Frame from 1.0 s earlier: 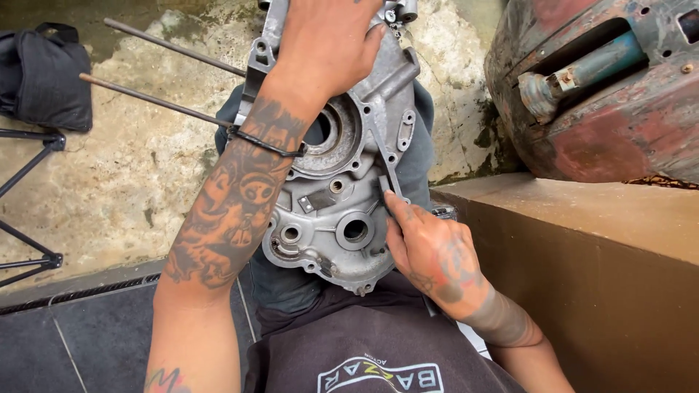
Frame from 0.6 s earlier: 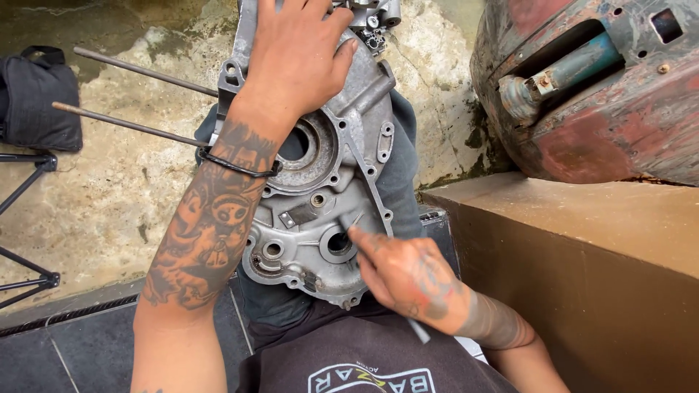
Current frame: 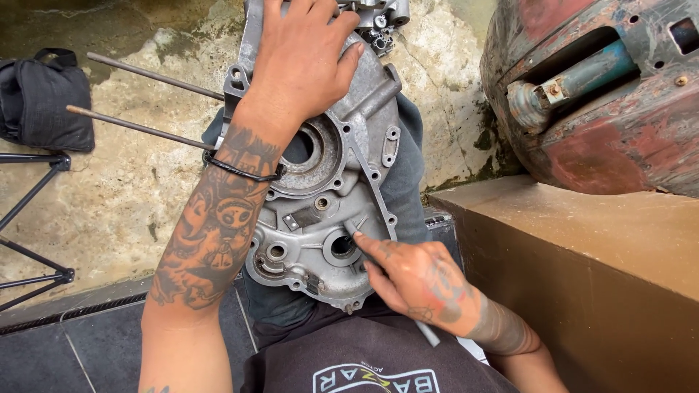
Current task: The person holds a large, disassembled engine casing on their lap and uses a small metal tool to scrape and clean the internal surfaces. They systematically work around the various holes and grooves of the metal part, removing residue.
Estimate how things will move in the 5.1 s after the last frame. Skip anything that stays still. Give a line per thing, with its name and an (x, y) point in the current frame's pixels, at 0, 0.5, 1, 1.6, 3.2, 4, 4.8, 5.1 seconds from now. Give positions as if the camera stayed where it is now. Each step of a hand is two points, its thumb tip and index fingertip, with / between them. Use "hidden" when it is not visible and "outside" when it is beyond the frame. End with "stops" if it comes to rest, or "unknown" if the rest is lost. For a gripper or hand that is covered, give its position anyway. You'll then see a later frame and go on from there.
gray metal engine casing half: (330, 167) (330, 166) (330, 165) (330, 166) (315, 173) (309, 160) stops
small gray-handled brush: (391, 282) (394, 278) (395, 278) (383, 274) (410, 191) (355, 130) (350, 176) (367, 142)
right hand: (371, 266)/(359, 233) (376, 260)/(365, 226) (374, 260)/(364, 224) (388, 288)/(376, 262) (394, 197)/(382, 188) (324, 130)/(319, 125) (327, 173)/(304, 162) (345, 141)/(315, 136)

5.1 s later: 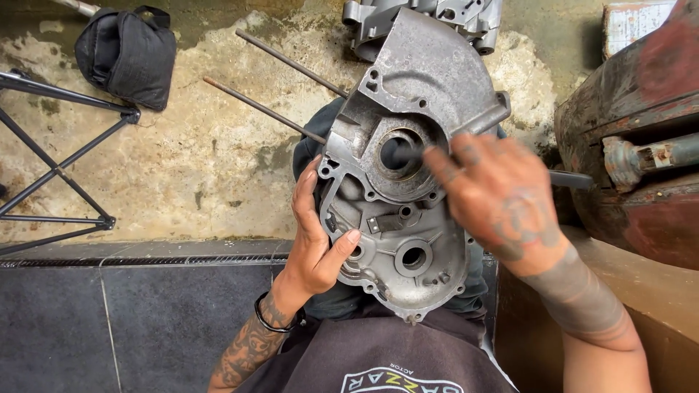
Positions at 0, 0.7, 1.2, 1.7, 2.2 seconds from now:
small gray-handled brush: (486, 166) (539, 172) (564, 160) (536, 131) (536, 131)
right hand: (462, 160)/(431, 149) (524, 167)/(520, 156) (540, 150)/(534, 145) (525, 111)/(516, 105) (516, 118)/(514, 104)

